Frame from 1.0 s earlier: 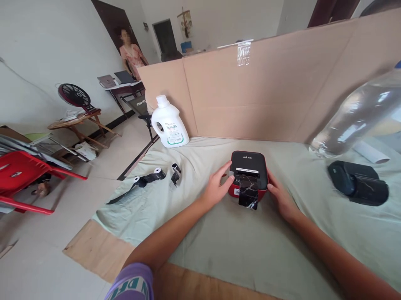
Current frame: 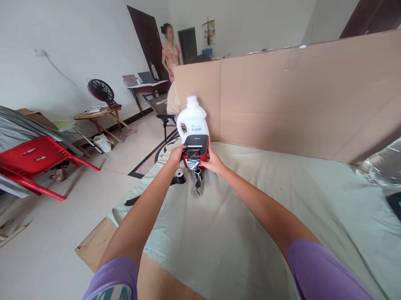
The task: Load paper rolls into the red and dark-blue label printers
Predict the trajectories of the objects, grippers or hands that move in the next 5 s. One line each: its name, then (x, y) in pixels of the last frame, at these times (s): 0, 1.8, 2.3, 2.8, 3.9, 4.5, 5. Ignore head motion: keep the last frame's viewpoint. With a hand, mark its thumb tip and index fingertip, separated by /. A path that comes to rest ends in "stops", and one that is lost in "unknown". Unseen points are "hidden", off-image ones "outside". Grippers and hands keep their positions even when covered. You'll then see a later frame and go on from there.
dark-blue label printer: (395, 205) (395, 205) outside hidden (288, 220) stops
purple-black patterned paper roll: (198, 178) (169, 191) (172, 190) (171, 194) stops

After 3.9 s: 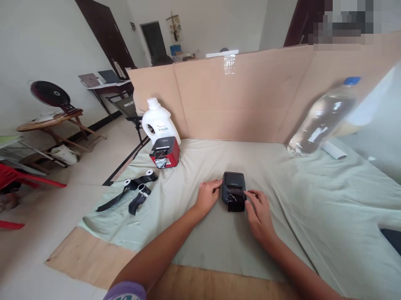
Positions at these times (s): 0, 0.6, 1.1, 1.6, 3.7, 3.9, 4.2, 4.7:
dark-blue label printer: (234, 190) (234, 190) (235, 188) (234, 182) hidden (234, 188) stops
purple-black patterned paper roll: (143, 192) (143, 192) (143, 192) (143, 192) (182, 178) (224, 177) (235, 175) (235, 178)
black paper roll with white core: (236, 198) (236, 198) (236, 198) (231, 181) (157, 180) stops
left hand: (216, 188)/(225, 181) (217, 191)/(226, 181) (227, 187)/(227, 181) (224, 184)/(225, 182) unknown
right hand: (247, 199)/(243, 191) (247, 192)/(242, 181) (247, 182)/(242, 171) (236, 179)/(236, 177) (182, 180)/(173, 173) (226, 172)/(220, 161) (239, 169)/(233, 164) (240, 178)/(237, 173)

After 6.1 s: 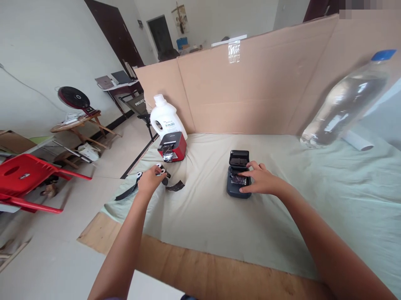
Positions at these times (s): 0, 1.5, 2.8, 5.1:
red label printer with black lid: (172, 147) (172, 147) (172, 147) (244, 159)
dark-blue label printer: (239, 178) (240, 181) (290, 160) (343, 166)
black paper roll with white core: (160, 172) (147, 178) stops
left hand: (166, 173)/(162, 173) (235, 190)/(239, 184) (295, 179)/(294, 163) (231, 161)/(229, 153)
right hand: (241, 191)/(237, 178) (245, 176)/(242, 171) (313, 153)/(302, 149) (246, 172)/(256, 153)

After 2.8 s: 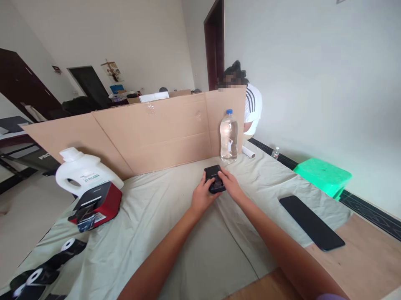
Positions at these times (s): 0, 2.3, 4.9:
red label printer with black lid: (97, 206) (178, 191) (174, 190)
dark-blue label printer: (214, 178) (246, 170) (246, 170)
left hand: (219, 194)/(214, 181) (164, 199)/(163, 190) (163, 202)/(164, 195)
right hand: (218, 171)/(215, 169) (182, 203)/(187, 182) (171, 185)/(168, 184)

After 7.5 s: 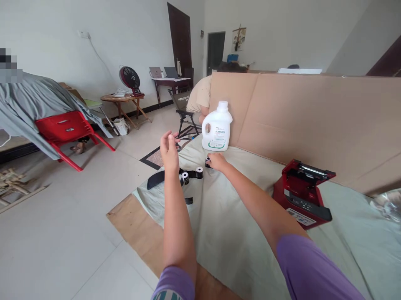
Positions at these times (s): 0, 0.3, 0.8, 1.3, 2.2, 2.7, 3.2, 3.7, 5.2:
black paper roll with white core: (185, 178) (185, 178) (185, 178) (185, 178) (185, 178) (185, 178) (187, 177) (308, 219) (312, 208)
black paper roll with long tail: (175, 176) (175, 176) (175, 176) (171, 169) (169, 179) (164, 182) (169, 182) (175, 181) (175, 181)
left hand: (171, 133)/(172, 132) (158, 133)/(155, 136) (142, 135)/(141, 135) (178, 177)/(175, 164) (171, 171)/(171, 175) (171, 171)/(169, 172) (193, 178)/(188, 171) (309, 237)/(323, 228) (324, 223)/(314, 218)
right hand: (207, 161)/(208, 160) (207, 160)/(204, 151) (191, 175)/(182, 172) (231, 190)/(221, 183) (260, 243)/(248, 239) (261, 244)/(249, 240) (262, 244)/(251, 242) (322, 213)/(307, 216) (339, 178)/(331, 173)

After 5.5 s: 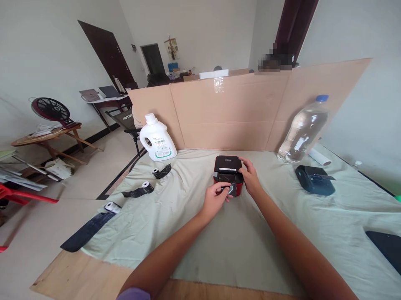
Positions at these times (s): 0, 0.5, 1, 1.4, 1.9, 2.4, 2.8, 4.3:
black marbled paper roll with white core: (157, 173) (157, 173) (157, 173) (157, 173) (157, 173) (155, 171) (145, 203) (147, 206)
left hand: (232, 187)/(232, 186) (213, 172)/(213, 164) (219, 171)/(215, 174) (215, 169)/(213, 176) (198, 168)/(198, 169) (158, 174)/(155, 169) (145, 206)/(147, 201) unknown

